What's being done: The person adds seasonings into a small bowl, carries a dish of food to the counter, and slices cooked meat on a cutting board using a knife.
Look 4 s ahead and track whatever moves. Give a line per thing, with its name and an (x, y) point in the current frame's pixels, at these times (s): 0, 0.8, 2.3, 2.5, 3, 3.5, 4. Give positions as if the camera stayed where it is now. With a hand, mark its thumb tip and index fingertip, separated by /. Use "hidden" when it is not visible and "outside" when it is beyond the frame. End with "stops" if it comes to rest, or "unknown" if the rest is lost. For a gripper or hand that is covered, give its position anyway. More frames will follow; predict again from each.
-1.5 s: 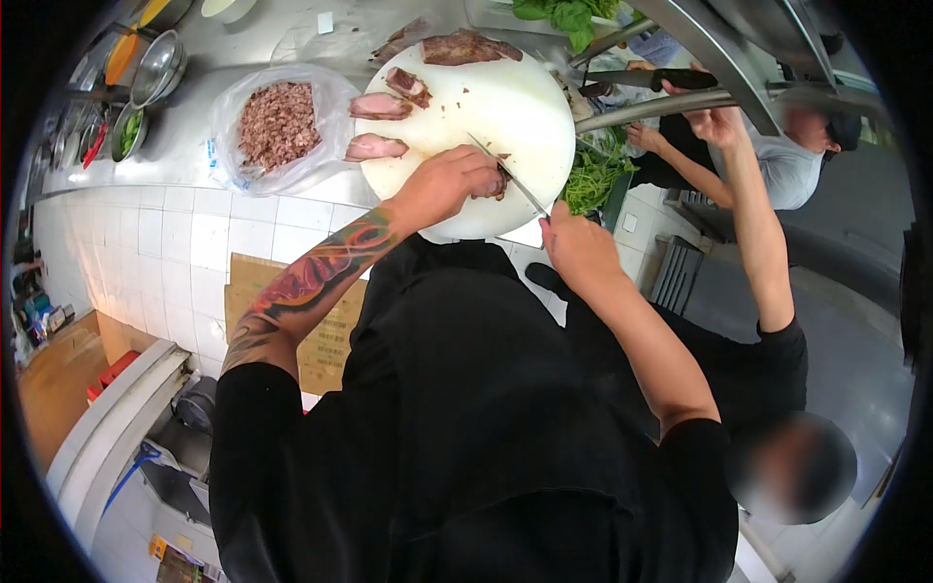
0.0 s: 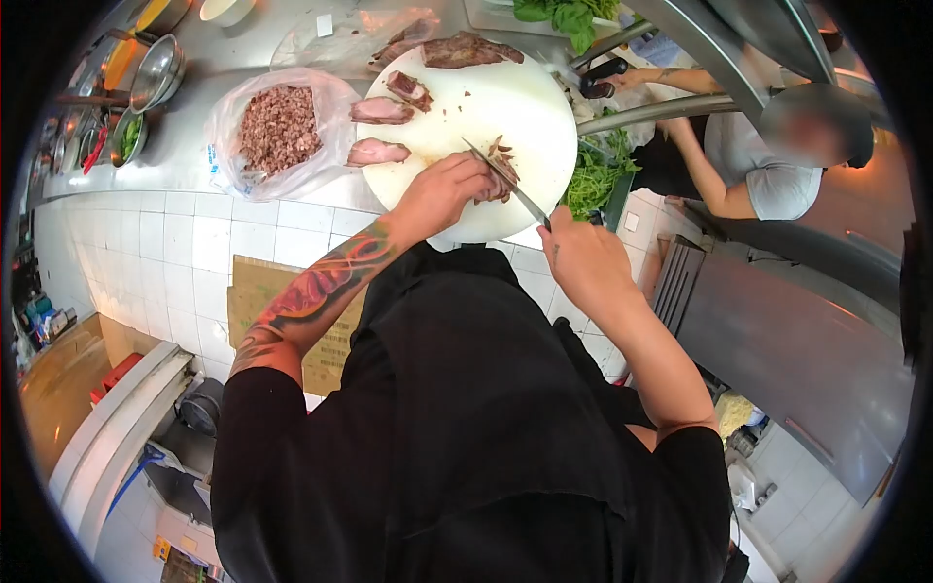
kitchen knife with black handle: (518, 194) (509, 189) (501, 193) (496, 195) (494, 198) stops
left hand: (471, 189)/(488, 183) (473, 193)/(482, 186) (469, 194)/(476, 188) (468, 194)/(474, 191) stops
right hand: (544, 223)/(563, 226) (530, 218)/(549, 221) (524, 221)/(540, 225) (521, 225)/(538, 228) (516, 221)/(532, 223) (519, 221)/(535, 224) (508, 220)/(526, 221)

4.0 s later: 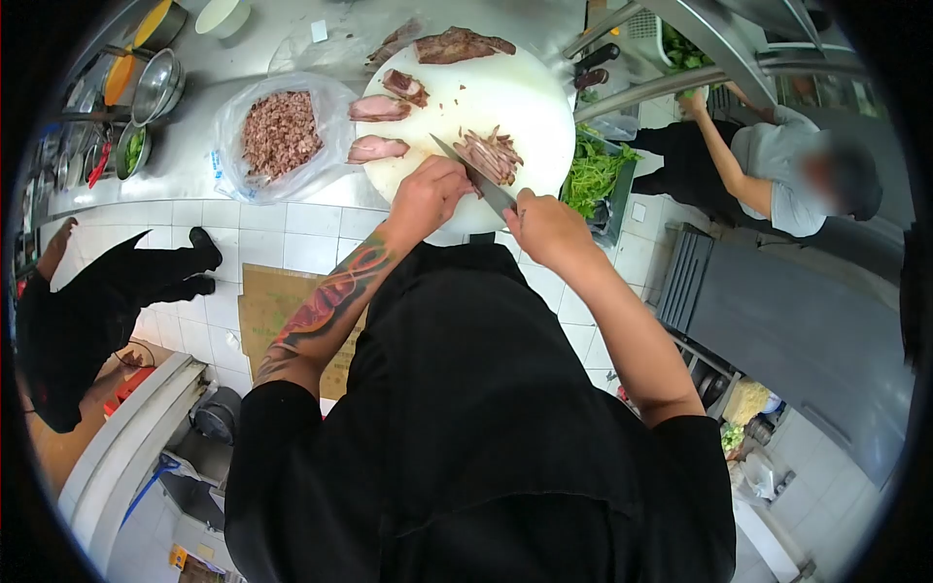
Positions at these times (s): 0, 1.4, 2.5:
kitchen knife with black handle: (490, 189) (568, 169) (555, 164)
piece of cooked meat, cut in strips: (488, 160) (517, 155) (509, 163)
left hand: (465, 185)/(468, 180) (525, 163)/(521, 126) (521, 169)/(522, 135)
right hand: (510, 208)/(528, 208) (583, 201)/(585, 190) (571, 194)/(583, 189)

